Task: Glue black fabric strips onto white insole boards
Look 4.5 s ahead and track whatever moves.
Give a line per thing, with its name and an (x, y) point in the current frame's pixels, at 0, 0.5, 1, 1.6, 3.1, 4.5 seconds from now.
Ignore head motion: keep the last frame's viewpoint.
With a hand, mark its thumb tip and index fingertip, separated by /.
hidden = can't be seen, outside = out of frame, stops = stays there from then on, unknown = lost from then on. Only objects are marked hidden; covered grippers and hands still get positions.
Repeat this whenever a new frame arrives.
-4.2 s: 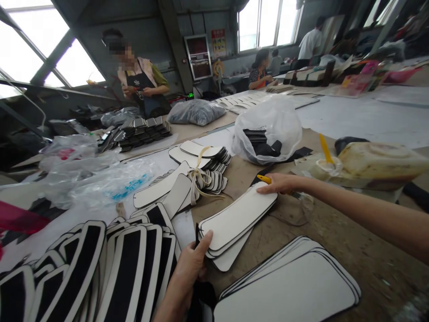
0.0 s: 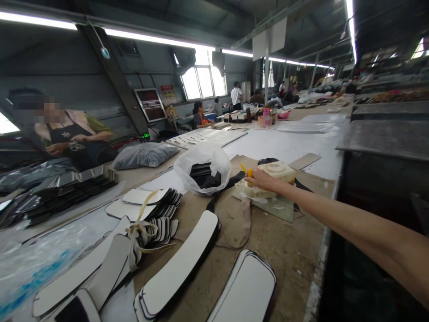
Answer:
yellow-handled glue brush: (249, 173) (259, 169) (292, 185) outside outside (307, 312)
right hand: (246, 178)/(247, 179) (252, 171)/(251, 174) (276, 184)/(273, 189) outside outside (293, 308)/(284, 303)

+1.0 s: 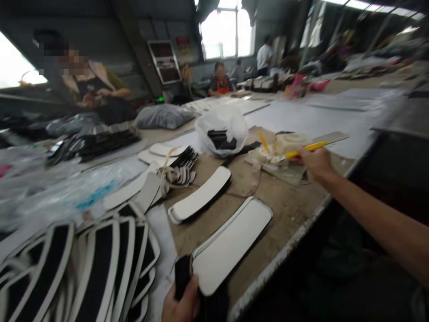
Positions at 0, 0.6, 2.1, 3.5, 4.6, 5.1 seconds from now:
yellow-handled glue brush: (305, 149) (233, 251) (240, 294) (294, 219) (247, 296) (272, 281)
bundle of black fabric strips: hidden (181, 287) (180, 294) (180, 288) outside (246, 319)
right hand: (290, 147)/(285, 153) (227, 247)/(231, 247) (231, 290)/(226, 292) (284, 218)/(278, 215) (224, 314)/(232, 309) (251, 286)/(259, 283)

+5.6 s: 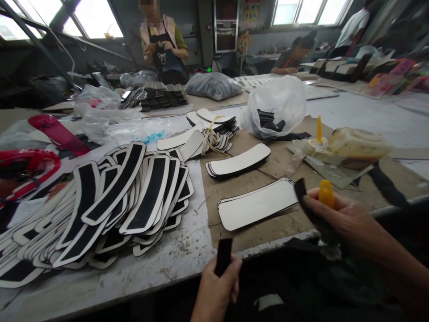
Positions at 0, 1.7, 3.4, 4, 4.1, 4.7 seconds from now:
yellow-handled glue brush: (326, 199) (232, 200) (285, 183) (285, 185) stops
bundle of black fabric strips: (224, 256) hidden hidden (220, 214) (220, 213) (229, 215)
black fabric strip: (310, 206) (237, 214) (251, 208) (253, 205) (252, 206) (250, 208)
right hand: (299, 201)/(299, 204) (234, 206)/(232, 211) (283, 188)/(288, 188) (281, 191)/(285, 190) stops

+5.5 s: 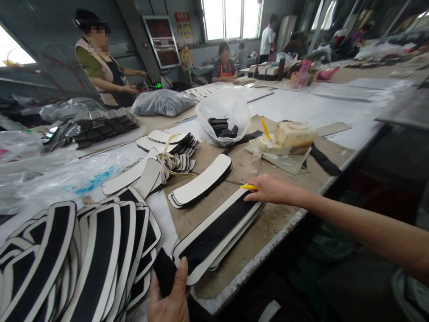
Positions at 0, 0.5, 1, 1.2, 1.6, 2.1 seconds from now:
yellow-handled glue brush: (249, 187) (251, 188) (265, 185) (271, 186) (273, 191) (255, 197)
bundle of black fabric strips: (165, 271) (157, 276) (149, 282) (147, 286) (146, 289) (138, 293)
white insole board: (216, 233) (214, 238) (214, 239) (218, 240) (219, 242) (202, 255)
black fabric strip: (216, 233) (215, 238) (214, 238) (219, 239) (222, 239) (205, 251)
right hand: (245, 198)/(252, 194) (246, 199)/(255, 193) (251, 197)/(266, 199) (252, 197)/(268, 199) (252, 200)/(267, 204) (240, 205)/(253, 211)

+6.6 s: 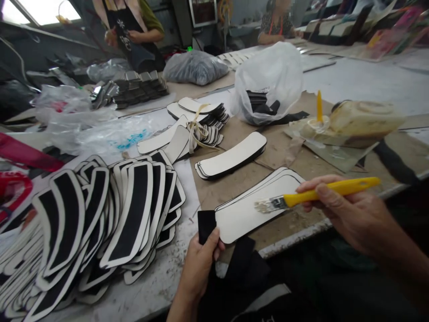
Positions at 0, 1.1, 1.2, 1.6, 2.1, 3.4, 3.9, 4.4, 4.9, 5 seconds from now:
yellow-handled glue brush: (315, 194) (317, 193) (323, 193) (305, 226) (271, 227) (327, 249) (251, 264) (305, 274) (333, 203) (292, 208)
bundle of black fabric strips: (207, 226) (205, 232) (206, 234) (206, 237) (206, 236) (195, 240) (208, 271) (256, 281) (210, 270) (201, 254)
black fabric strip: hidden hidden hidden hidden hidden hidden hidden (277, 249) (304, 219) (281, 230)
left hand: (219, 225)/(221, 243) (222, 233)/(224, 256) (223, 234)/(224, 255) (225, 237)/(225, 257) (221, 237)/(226, 258) (208, 239)/(215, 248) (232, 280)/(242, 304) (273, 288)/(278, 292) (231, 267)/(230, 270) (219, 252)/(220, 255)
right hand: (318, 184)/(304, 186) (307, 191)/(303, 188) (311, 191)/(305, 186) (292, 219)/(281, 211) (274, 222)/(265, 222) (307, 245)/(290, 245) (220, 277)/(231, 279) (274, 263)/(281, 267) (297, 216)/(301, 217) (274, 223)/(286, 226)

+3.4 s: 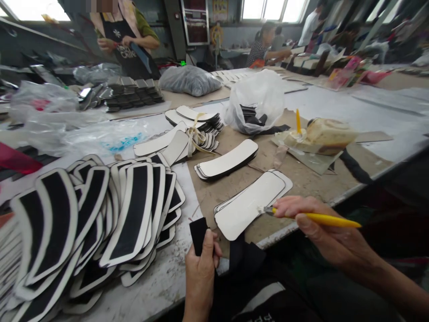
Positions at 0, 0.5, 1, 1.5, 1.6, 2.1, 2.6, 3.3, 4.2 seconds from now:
yellow-handled glue brush: (311, 217) (256, 240) (296, 250) (313, 190) (283, 197) (229, 207) (227, 209) (286, 179) (267, 181)
bundle of black fabric strips: (199, 235) (218, 255) (258, 263) (215, 261) (206, 247) (207, 229) (208, 227) (204, 227) (200, 227)
black fabric strip: hidden hidden (274, 233) (293, 205) (276, 216) (248, 219) (249, 219) (249, 209) (243, 211)
left hand: (212, 232)/(218, 241) (239, 259)/(249, 280) (273, 264)/(276, 271) (234, 256)/(232, 261) (223, 243)/(222, 248) (222, 226)/(221, 242) (222, 222)/(221, 233) (222, 223)/(217, 235) (219, 223)/(215, 237)
right hand: (297, 218)/(285, 219) (232, 251)/(239, 256) (272, 243)/(277, 249) (288, 202)/(290, 205) (271, 210)/(280, 214) (231, 216)/(234, 216) (230, 216)/(233, 216) (278, 186)/(287, 189) (266, 186)/(270, 182)

